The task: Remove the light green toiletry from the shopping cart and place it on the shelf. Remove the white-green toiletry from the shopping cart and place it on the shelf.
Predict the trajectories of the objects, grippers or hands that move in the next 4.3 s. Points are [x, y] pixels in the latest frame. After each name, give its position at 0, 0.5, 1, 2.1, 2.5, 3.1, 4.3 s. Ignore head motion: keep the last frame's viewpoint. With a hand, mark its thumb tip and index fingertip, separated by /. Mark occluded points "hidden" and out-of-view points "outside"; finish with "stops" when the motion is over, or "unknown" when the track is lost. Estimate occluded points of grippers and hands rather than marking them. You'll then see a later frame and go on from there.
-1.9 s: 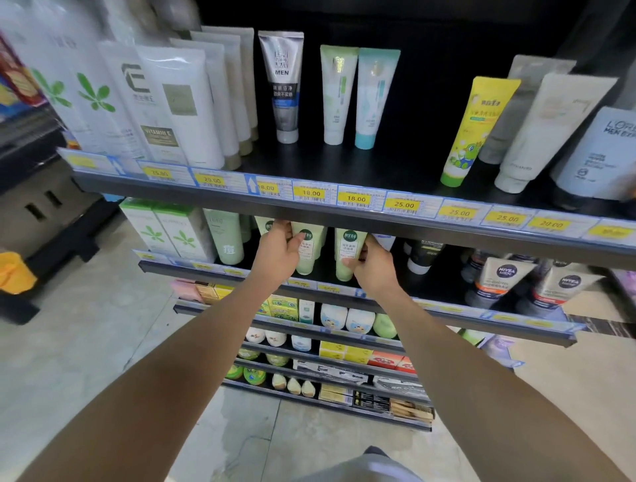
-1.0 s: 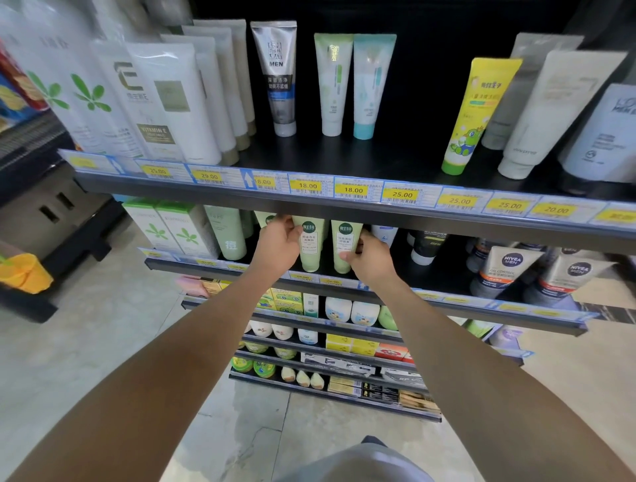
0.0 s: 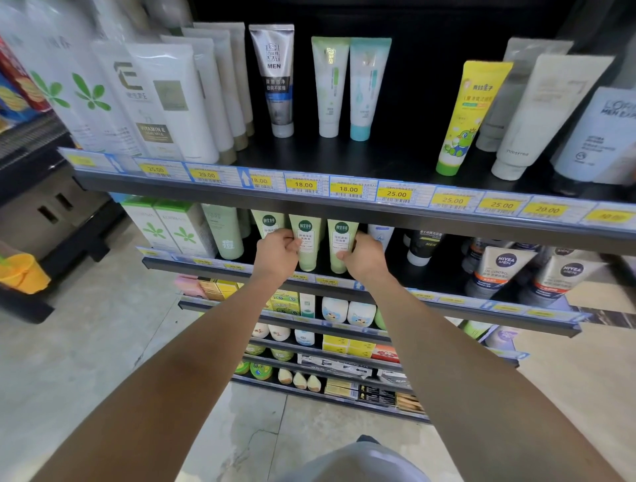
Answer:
left hand: [296, 239]/[298, 238] [298, 248]/[293, 244] [259, 277]/[252, 264] outside outside outside outside
right hand: [339, 252]/[348, 243] [337, 257]/[349, 246] [374, 292]/[382, 270] outside unknown

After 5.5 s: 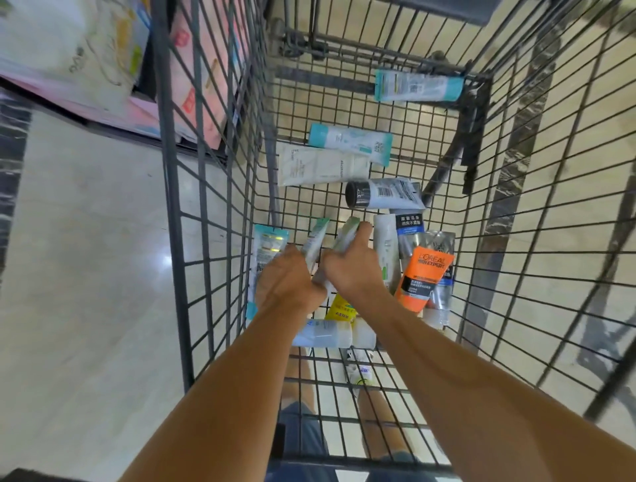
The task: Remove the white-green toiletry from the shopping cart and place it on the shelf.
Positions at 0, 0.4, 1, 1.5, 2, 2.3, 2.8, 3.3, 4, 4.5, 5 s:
white-green tube with green cap: [314, 244] [321, 217] hidden hidden hidden hidden hidden hidden hidden hidden hidden
white-green tube with white cap: [343, 240] [391, 233] hidden hidden hidden hidden hidden hidden hidden hidden hidden
left hand: [326, 274]/[299, 261] [338, 254]/[316, 235] unknown
right hand: [328, 251]/[349, 227] [377, 224]/[387, 212] unknown

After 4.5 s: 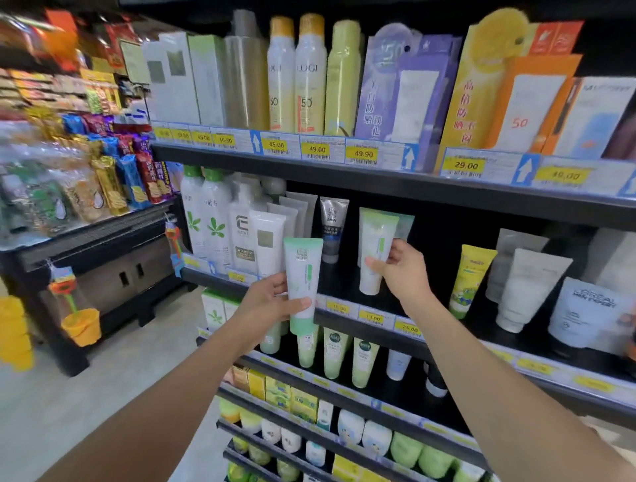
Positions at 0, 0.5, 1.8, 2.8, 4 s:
white-green tube with green cap: [302, 283] [303, 270] [354, 256] [360, 257] [360, 257]
white-green tube with white cap: [376, 250] [362, 251] [372, 223] stops
left hand: [310, 305]/[307, 279] [309, 291]/[307, 267] [352, 281]/[351, 259] [337, 280]/[332, 260] [398, 418]/[404, 384]
right hand: [367, 261]/[377, 244] [354, 258]/[363, 245] [373, 255]/[372, 250] [374, 268]/[389, 259] outside

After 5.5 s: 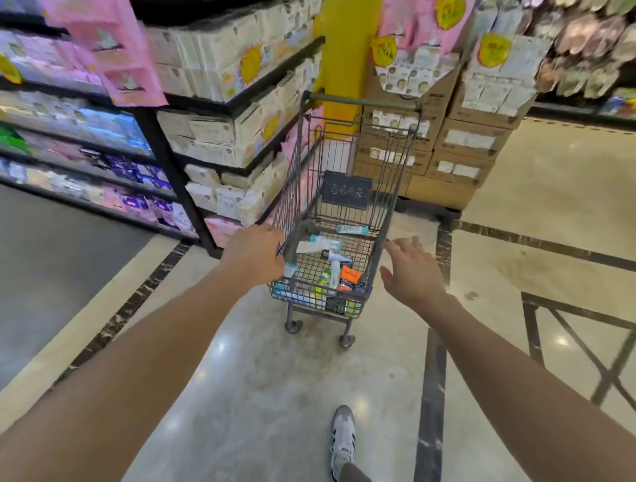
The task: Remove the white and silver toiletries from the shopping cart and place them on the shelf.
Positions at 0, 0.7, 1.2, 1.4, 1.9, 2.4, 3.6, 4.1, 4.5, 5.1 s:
white L'Oreal Men Expert tube: [337, 256] [337, 256] [337, 256] [337, 256] [343, 255] [336, 249] [251, 96] outside hidden hidden
silver and blue men's face wash tube: hidden [346, 266] [346, 266] [346, 266] [346, 265] [347, 262] [284, 88] [75, 123] outside hidden
left hand: [277, 256]/[276, 242] [305, 200]/[304, 197] [316, 223]/[316, 222] [319, 240]/[321, 239] [330, 258]/[339, 250] [330, 256]/[332, 247] [264, 119]/[253, 100] [27, 186]/outside outside unknown
right hand: [386, 269]/[385, 245] [368, 210]/[366, 197] [356, 231]/[359, 225] [361, 245]/[369, 240] [349, 267]/[353, 267] [342, 267]/[350, 268] [282, 97]/[283, 91] [90, 144]/[77, 128] outside unknown

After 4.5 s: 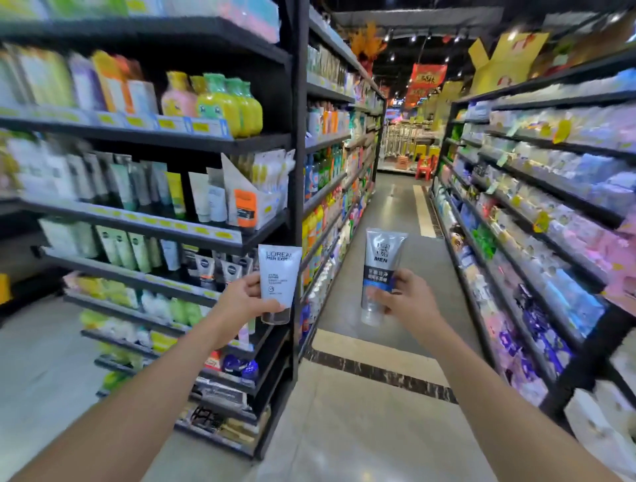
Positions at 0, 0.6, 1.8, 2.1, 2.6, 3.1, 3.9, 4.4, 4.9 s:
white L'Oreal Men Expert tube: [278, 281] [156, 239] [186, 188] [199, 201] [207, 207] [214, 208] stops
silver and blue men's face wash tube: [379, 275] [255, 241] [213, 207] [211, 212] [212, 214] [204, 223] [183, 230] [149, 254] [147, 249]
left hand: [283, 310]/[281, 278] [165, 257]/[161, 239] [184, 204]/[188, 191] [193, 218]/[199, 204] [199, 223]/[207, 207] [203, 224]/[210, 210] [163, 213]/[173, 206] [111, 221]/[127, 208] [103, 222]/[121, 205]
right hand: [366, 292]/[378, 275] [245, 255]/[254, 242] [207, 218]/[220, 209] [207, 225]/[216, 215] [210, 227]/[221, 217] [201, 236]/[215, 228] [183, 244]/[197, 235] [150, 266]/[160, 259] [150, 261]/[161, 252]

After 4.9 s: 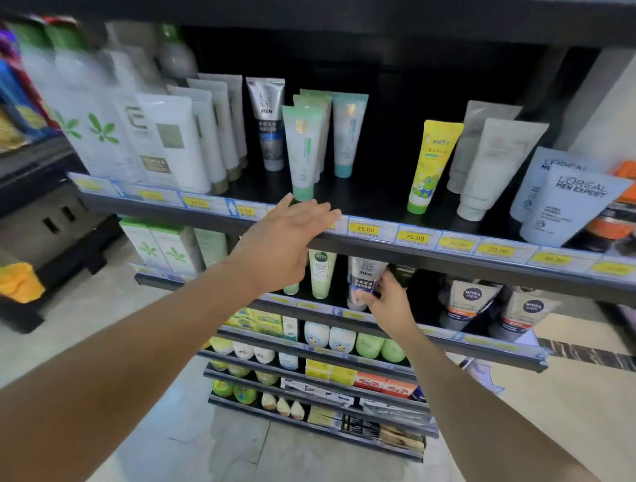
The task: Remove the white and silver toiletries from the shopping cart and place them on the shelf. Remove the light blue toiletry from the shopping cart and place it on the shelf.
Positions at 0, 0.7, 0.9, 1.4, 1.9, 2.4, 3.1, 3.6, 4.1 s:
silver and blue men's face wash tube: [364, 280] [318, 281] [255, 152] [234, 130] [247, 122] [243, 121] [256, 132] hidden hidden
left hand: [299, 246]/[336, 208] [235, 223]/[251, 182] [208, 227]/[227, 183] [207, 228]/[226, 181] [209, 228]/[228, 181] [211, 232]/[229, 183] [339, 232]/[343, 203] outside unknown
right hand: [359, 295]/[366, 273] [312, 291]/[306, 270] [254, 195]/[267, 167] [239, 153]/[261, 136] [254, 156]/[275, 135] [243, 162]/[281, 147] [533, 289]/[544, 255] unknown

